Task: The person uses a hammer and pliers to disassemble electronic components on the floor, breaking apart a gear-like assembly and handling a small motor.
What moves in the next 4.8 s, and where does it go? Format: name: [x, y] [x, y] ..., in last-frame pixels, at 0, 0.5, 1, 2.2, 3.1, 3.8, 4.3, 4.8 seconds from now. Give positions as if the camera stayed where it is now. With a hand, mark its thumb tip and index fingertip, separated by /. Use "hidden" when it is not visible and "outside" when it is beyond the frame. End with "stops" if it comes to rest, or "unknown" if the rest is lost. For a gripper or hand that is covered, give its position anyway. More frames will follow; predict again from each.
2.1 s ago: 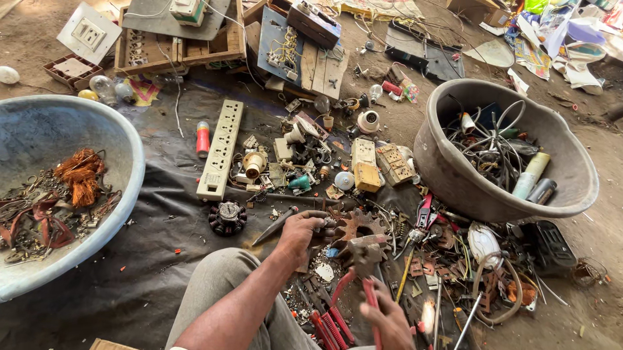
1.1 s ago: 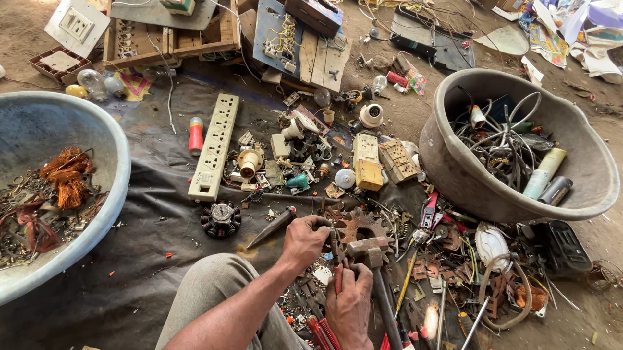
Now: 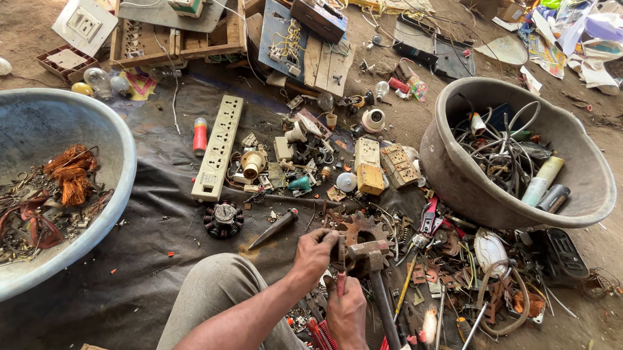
small dark electrical component: [336, 239] [330, 237] [317, 227] [337, 234] [336, 237] [336, 237] [315, 217] [340, 234]
left hand: [336, 231]/[339, 238] [330, 228]/[335, 237] [315, 213]/[319, 218] [330, 229]/[339, 224] [332, 231]/[341, 230] [333, 232]/[341, 232] [313, 208]/[317, 205] [336, 228]/[343, 227]
right hand: [329, 276]/[338, 296] [321, 283]/[319, 294] [322, 281]/[314, 280] [326, 296]/[327, 296] [321, 295]/[320, 286] [324, 292]/[322, 286] [335, 282]/[325, 293] [326, 285]/[318, 288]

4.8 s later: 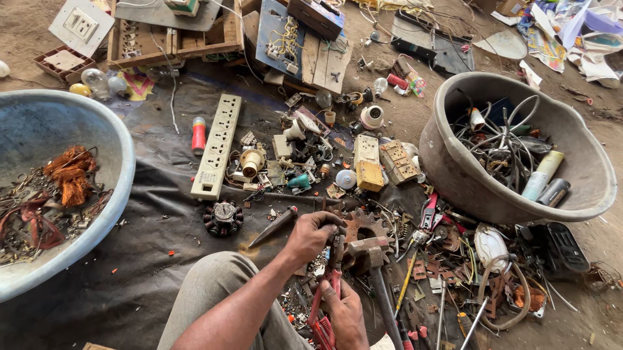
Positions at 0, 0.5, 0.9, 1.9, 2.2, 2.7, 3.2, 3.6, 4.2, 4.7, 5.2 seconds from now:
red-handled pliers: [332, 277] [329, 278] [329, 279] [329, 279] [329, 279] [331, 279] [326, 293] [333, 282] [343, 279] [349, 278] [341, 280]
small dark electrical component: [339, 231] [335, 235] [335, 235] [337, 233] [337, 234] [336, 235] [291, 195] [326, 220] [336, 229] [329, 222] [341, 238]
left hand: [335, 225]/[342, 224] [334, 239]/[342, 231] [334, 234]/[342, 230] [336, 226]/[345, 224] [338, 232]/[344, 230] [337, 232]/[342, 229] [301, 195]/[306, 189] [326, 220]/[333, 206] [337, 236]/[341, 218] [334, 237]/[334, 210] [335, 234]/[339, 230]
right hand: [326, 282]/[318, 285] [323, 283]/[316, 285] [325, 284]/[320, 287] [332, 285]/[322, 285] [331, 282]/[320, 283] [325, 282]/[321, 299] [313, 301]/[311, 315] [336, 290]/[325, 279] [329, 287]/[327, 288] [334, 286]/[332, 289] [332, 288]/[327, 289]

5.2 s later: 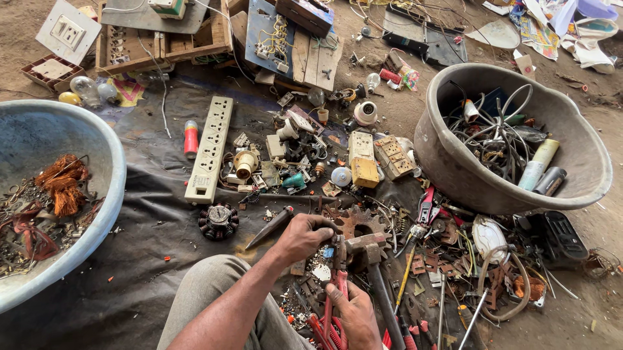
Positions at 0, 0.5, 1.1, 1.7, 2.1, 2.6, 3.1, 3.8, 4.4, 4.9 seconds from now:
red-handled pliers: [339, 278] [361, 269] [363, 261] [318, 279] [319, 277] [320, 276] [321, 278] [349, 287] [326, 281] [323, 281]
small dark electrical component: [336, 236] [343, 257] [335, 244] [321, 233] [321, 231] [320, 232] [321, 234] [298, 199] [317, 222] [328, 229]
left hand: [330, 233]/[335, 228] [339, 258]/[347, 251] [333, 242]/[336, 234] [320, 230]/[323, 226] [321, 227]/[324, 224] [319, 228]/[322, 226] [321, 230]/[324, 225] [301, 196]/[302, 191] [319, 218]/[325, 213] [327, 224]/[335, 219]
right hand: [330, 286]/[325, 288] [353, 264]/[351, 259] [348, 275]/[347, 268] [311, 300]/[311, 294] [312, 297]/[310, 288] [312, 296]/[310, 287] [314, 283]/[310, 292] [341, 294]/[332, 296] [321, 297]/[317, 296] [329, 295]/[312, 280]

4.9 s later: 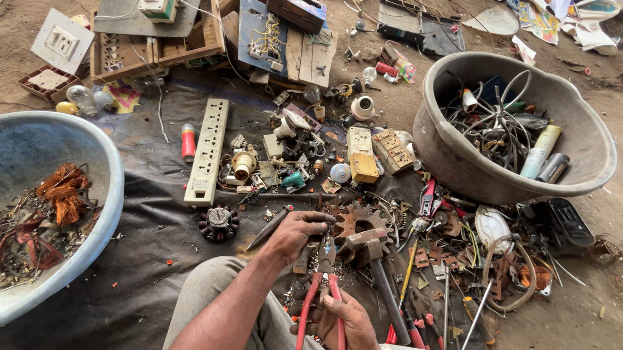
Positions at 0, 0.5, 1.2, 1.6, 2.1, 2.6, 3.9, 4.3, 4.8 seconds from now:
red-handled pliers: [324, 282] [323, 283] [322, 283] [319, 290] [343, 284] [338, 278] [345, 273] [338, 275] [334, 275]
left hand: [326, 225]/[334, 220] [322, 222]/[331, 220] [317, 225]/[327, 222] [313, 218]/[319, 212] [314, 221]/[319, 217] [322, 228]/[328, 224] [328, 224]/[329, 229] stops
right hand: [330, 295]/[313, 282] [330, 297]/[312, 288] [326, 299]/[310, 286] [316, 313]/[325, 308] [331, 301]/[334, 293] [326, 295]/[332, 290] [335, 277]/[348, 281] [323, 283]/[339, 292] [322, 286]/[320, 292]

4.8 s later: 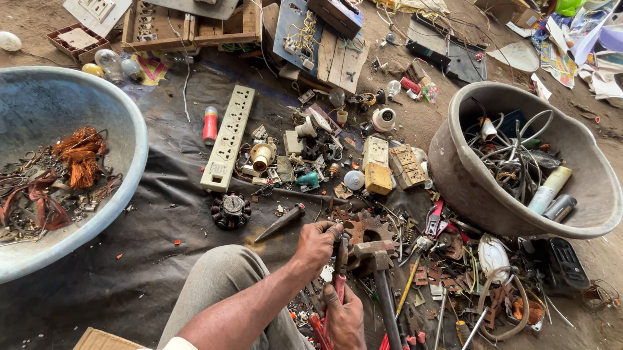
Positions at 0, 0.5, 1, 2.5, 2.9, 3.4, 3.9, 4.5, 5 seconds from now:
red-handled pliers: [340, 277] [346, 277] [348, 273] [319, 301] stops
small dark electrical component: [342, 232] [343, 234] [333, 226] [345, 235] [356, 263] [351, 255] [337, 239] [328, 230] [330, 234]
left hand: [340, 224]/[344, 231] [342, 230]/[343, 228] [334, 220]/[339, 220] [343, 230]/[348, 228] [355, 254]/[358, 251] [352, 259]/[354, 251] [333, 218]/[343, 231] [317, 204]/[341, 226] [321, 208]/[340, 229]
right hand: [328, 286]/[323, 291] [341, 278]/[346, 290] [336, 280]/[337, 295] [328, 274]/[335, 275] [366, 267]/[363, 260] [358, 268]/[358, 261] [321, 308]/[324, 300] [336, 306]/[332, 291] [328, 305]/[330, 301]

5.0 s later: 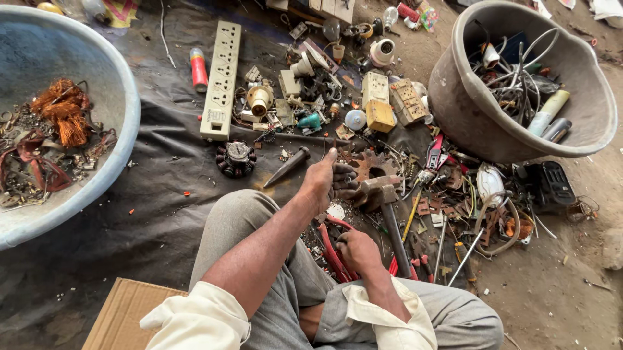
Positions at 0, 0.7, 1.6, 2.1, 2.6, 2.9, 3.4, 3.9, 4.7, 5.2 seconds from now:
small dark electrical component: [341, 175] [366, 194] [319, 146] [326, 143] [329, 157] [317, 137] [287, 126] [302, 131] [355, 188] hidden
small metal motor: hidden hidden hidden hidden hidden hidden [332, 84] [343, 113] [374, 201] [345, 184]
left hand: [331, 150]/[351, 170] [365, 171]/[372, 201] [308, 128]/[327, 142] [315, 126]/[332, 139] [335, 161]/[331, 153] [316, 132]/[314, 133] [293, 124]/[292, 124] [310, 131]/[308, 128] [362, 184]/[365, 183] [346, 162]/[347, 163]
right hand: [339, 243]/[340, 240] [385, 210]/[367, 207] [370, 212]/[364, 200] [462, 147]/[457, 145] [350, 173]/[348, 151] [332, 161]/[333, 134] [326, 86]/[338, 70] [336, 123]/[348, 112] [369, 214]/[379, 200] [358, 218]/[368, 198]

